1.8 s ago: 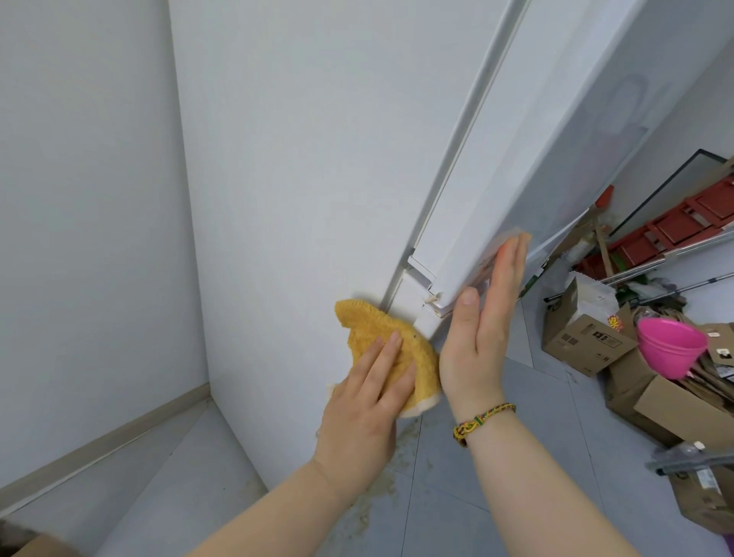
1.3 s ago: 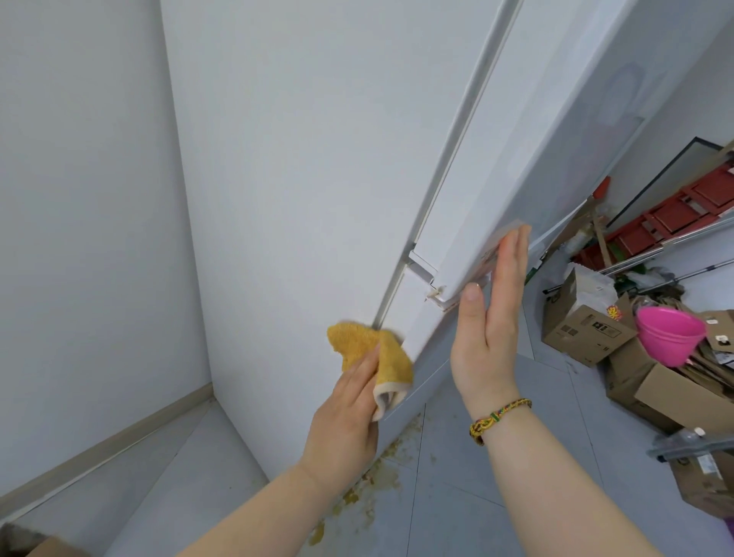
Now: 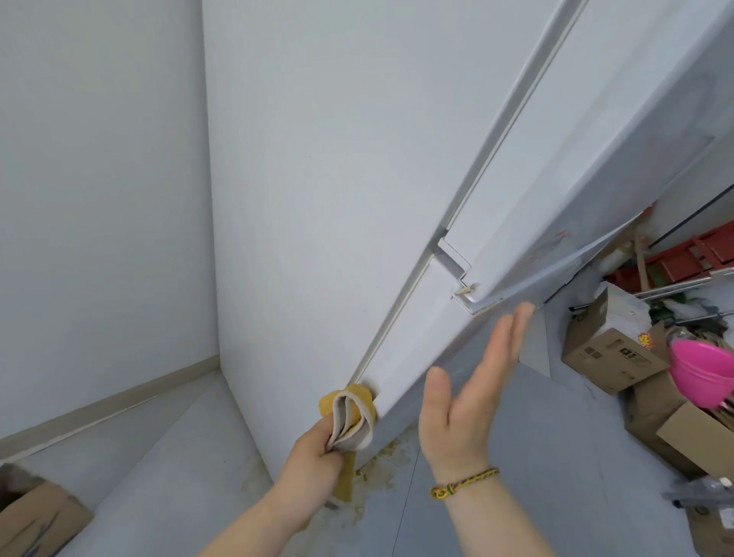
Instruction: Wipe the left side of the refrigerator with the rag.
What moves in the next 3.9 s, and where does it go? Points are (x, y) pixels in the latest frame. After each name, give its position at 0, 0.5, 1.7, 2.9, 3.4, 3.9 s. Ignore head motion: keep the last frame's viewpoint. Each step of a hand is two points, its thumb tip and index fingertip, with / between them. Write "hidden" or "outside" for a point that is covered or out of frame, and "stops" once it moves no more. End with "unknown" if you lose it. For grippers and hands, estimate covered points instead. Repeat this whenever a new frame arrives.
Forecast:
yellow rag with white trim: (350, 425) (349, 438) (323, 444) (307, 464) hidden hidden
left hand: (333, 452)/(367, 417) (345, 465)/(367, 434) (321, 457)/(343, 457) (302, 476)/(317, 471) unknown
right hand: (442, 352)/(505, 300) (401, 385)/(450, 347) (379, 398)/(418, 366) (353, 418)/(397, 400) unknown

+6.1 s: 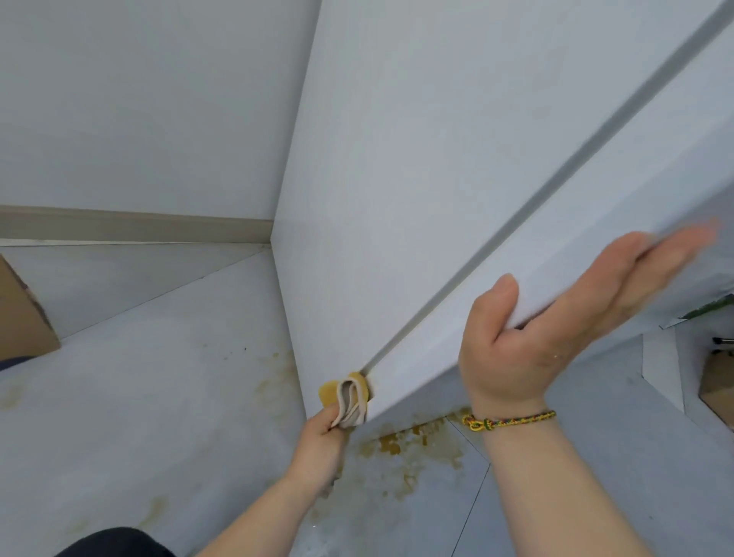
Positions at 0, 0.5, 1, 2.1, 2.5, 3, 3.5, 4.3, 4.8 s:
yellow rag with white trim: (347, 401) (331, 420) (318, 435) (326, 443) (321, 439) (311, 437) (333, 416) (303, 367) hidden

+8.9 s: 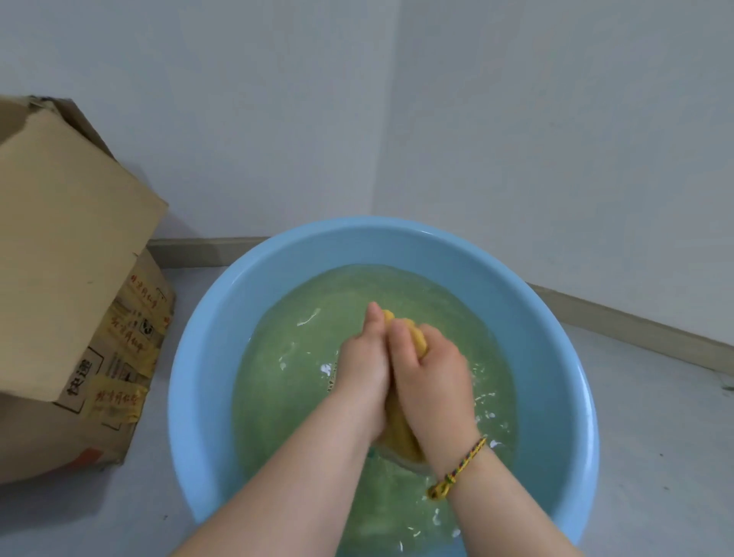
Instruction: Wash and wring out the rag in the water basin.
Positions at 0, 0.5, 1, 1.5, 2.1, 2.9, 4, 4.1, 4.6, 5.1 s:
yellow rag with white trim: (397, 385) (394, 415) (395, 318) (386, 319) (408, 345) (382, 321) (405, 295) (416, 297) (430, 327) (544, 355)
left hand: (378, 293)/(405, 329) (371, 355)/(361, 369) (394, 268)/(405, 293) (336, 239)/(389, 265) (397, 375)/(394, 334) (374, 249)/(404, 279) (415, 263)/(406, 227) (421, 266)/(422, 236) (471, 304)/(439, 253) (492, 310)/(470, 277)
right hand: (390, 315)/(407, 357) (423, 385)/(423, 384) (386, 336)/(368, 309) (351, 367)/(393, 275) (421, 326)/(378, 297) (425, 299)/(397, 279) (363, 346)/(383, 341) (379, 335)/(382, 321) (481, 275)/(468, 280) (638, 281)/(619, 302)

